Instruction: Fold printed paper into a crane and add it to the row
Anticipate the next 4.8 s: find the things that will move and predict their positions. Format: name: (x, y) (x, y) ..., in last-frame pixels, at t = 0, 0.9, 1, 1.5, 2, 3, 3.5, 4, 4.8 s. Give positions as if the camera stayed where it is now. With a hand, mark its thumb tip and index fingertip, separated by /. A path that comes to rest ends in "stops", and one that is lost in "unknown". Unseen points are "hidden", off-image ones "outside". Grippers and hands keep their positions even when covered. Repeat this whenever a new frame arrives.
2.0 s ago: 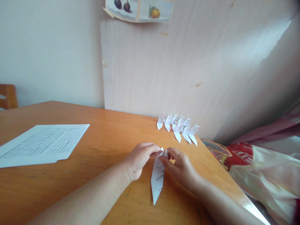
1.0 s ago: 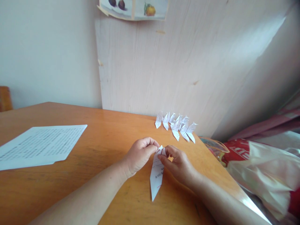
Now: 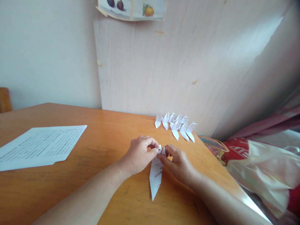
printed white paper crane: (156, 171) (154, 172) (154, 172) (155, 171) (155, 174) (163, 175) (164, 175) (164, 175) (160, 173)
right hand: (161, 156)/(163, 160) (163, 152)/(161, 151) (163, 153)/(161, 151) (163, 153)/(161, 152) (162, 152)/(163, 148) (161, 154)/(161, 156) (161, 154)/(161, 157) (161, 154)/(161, 156) (161, 152)/(162, 154)

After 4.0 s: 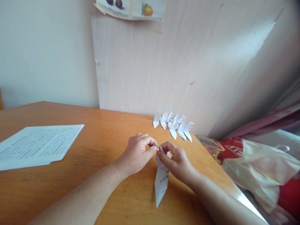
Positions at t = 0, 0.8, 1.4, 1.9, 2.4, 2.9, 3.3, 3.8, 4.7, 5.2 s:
printed white paper crane: (162, 173) (158, 171) (156, 172) (153, 171) (155, 170) (156, 166) (155, 162) (155, 162) (155, 160) (158, 146)
left hand: (155, 147)/(156, 150) (155, 148)/(156, 150) (155, 148)/(156, 151) (155, 148)/(156, 150) (155, 148)/(156, 148) (156, 150)/(156, 151) (156, 148)/(155, 148) (155, 150)/(155, 151) (154, 156)/(153, 155) (157, 142)/(158, 141)
right hand: (159, 153)/(159, 155) (159, 151)/(160, 153) (159, 150)/(159, 154) (159, 149)/(159, 152) (159, 150)/(159, 152) (158, 150)/(158, 151) (160, 149)/(158, 151) (160, 149)/(159, 152) (185, 136)/(182, 137) (187, 137)/(185, 138)

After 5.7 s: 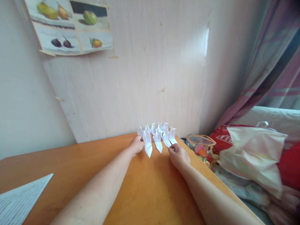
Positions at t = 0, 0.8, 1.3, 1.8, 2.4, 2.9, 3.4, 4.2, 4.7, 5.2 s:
left hand: (147, 142)/(147, 140) (149, 143)/(149, 140) (147, 143)/(148, 142) (147, 143)/(148, 139) (147, 142)/(147, 142) (148, 142)/(147, 142) (148, 142)/(147, 142) (145, 132)/(146, 131) (145, 135)/(148, 132) (144, 135)/(145, 132)

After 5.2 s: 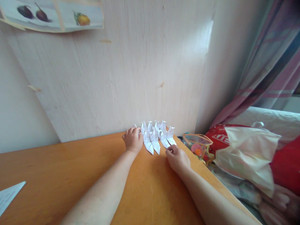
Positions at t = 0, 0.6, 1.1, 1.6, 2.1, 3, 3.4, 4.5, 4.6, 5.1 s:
left hand: (140, 134)/(141, 130) (139, 136)/(140, 133) (136, 141)/(137, 138) (105, 164)/(107, 162) (88, 182)/(91, 179) (95, 186)/(96, 189) (96, 187)/(96, 189) (96, 192)/(96, 191) (95, 193)/(95, 192) (95, 195)/(95, 194)
right hand: (168, 151)/(167, 153) (168, 151)/(167, 153) (168, 151)/(167, 152) (168, 151)/(167, 153) (169, 150)/(169, 152) (168, 151)/(169, 153) (168, 152)/(169, 154) (165, 158)/(165, 160) stops

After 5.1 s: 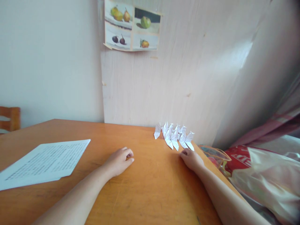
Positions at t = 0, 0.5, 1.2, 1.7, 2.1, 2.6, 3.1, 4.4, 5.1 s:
printed white paper crane: (168, 139) (168, 139) (168, 138) (164, 144) (164, 145) (161, 152) (159, 152) (161, 154) (162, 154)
left hand: (133, 159)/(132, 159) (133, 159)/(133, 160) (134, 160)/(135, 160) (135, 160)/(134, 161) (135, 160)/(135, 160) (137, 159)/(136, 162) (138, 155)/(138, 159) (161, 145)/(159, 145) (159, 144)/(159, 147)
right hand: (182, 154)/(182, 156) (181, 153)/(182, 153) (166, 150)/(167, 150) (172, 153)/(171, 156) (172, 153)/(171, 155) (172, 154)/(170, 158) (170, 156)/(169, 158) stops

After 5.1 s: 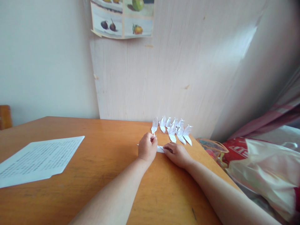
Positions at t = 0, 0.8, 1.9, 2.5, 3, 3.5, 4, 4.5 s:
printed white paper crane: (158, 148) (157, 148) (162, 153) (163, 155) (164, 156) stops
left hand: (155, 139)/(154, 141) (155, 138)/(154, 140) (157, 143)/(157, 146) (159, 141)/(160, 143) stops
right hand: (165, 150)/(164, 151) (165, 151)/(163, 151) (167, 146)/(164, 142) (167, 147)/(162, 140) stops

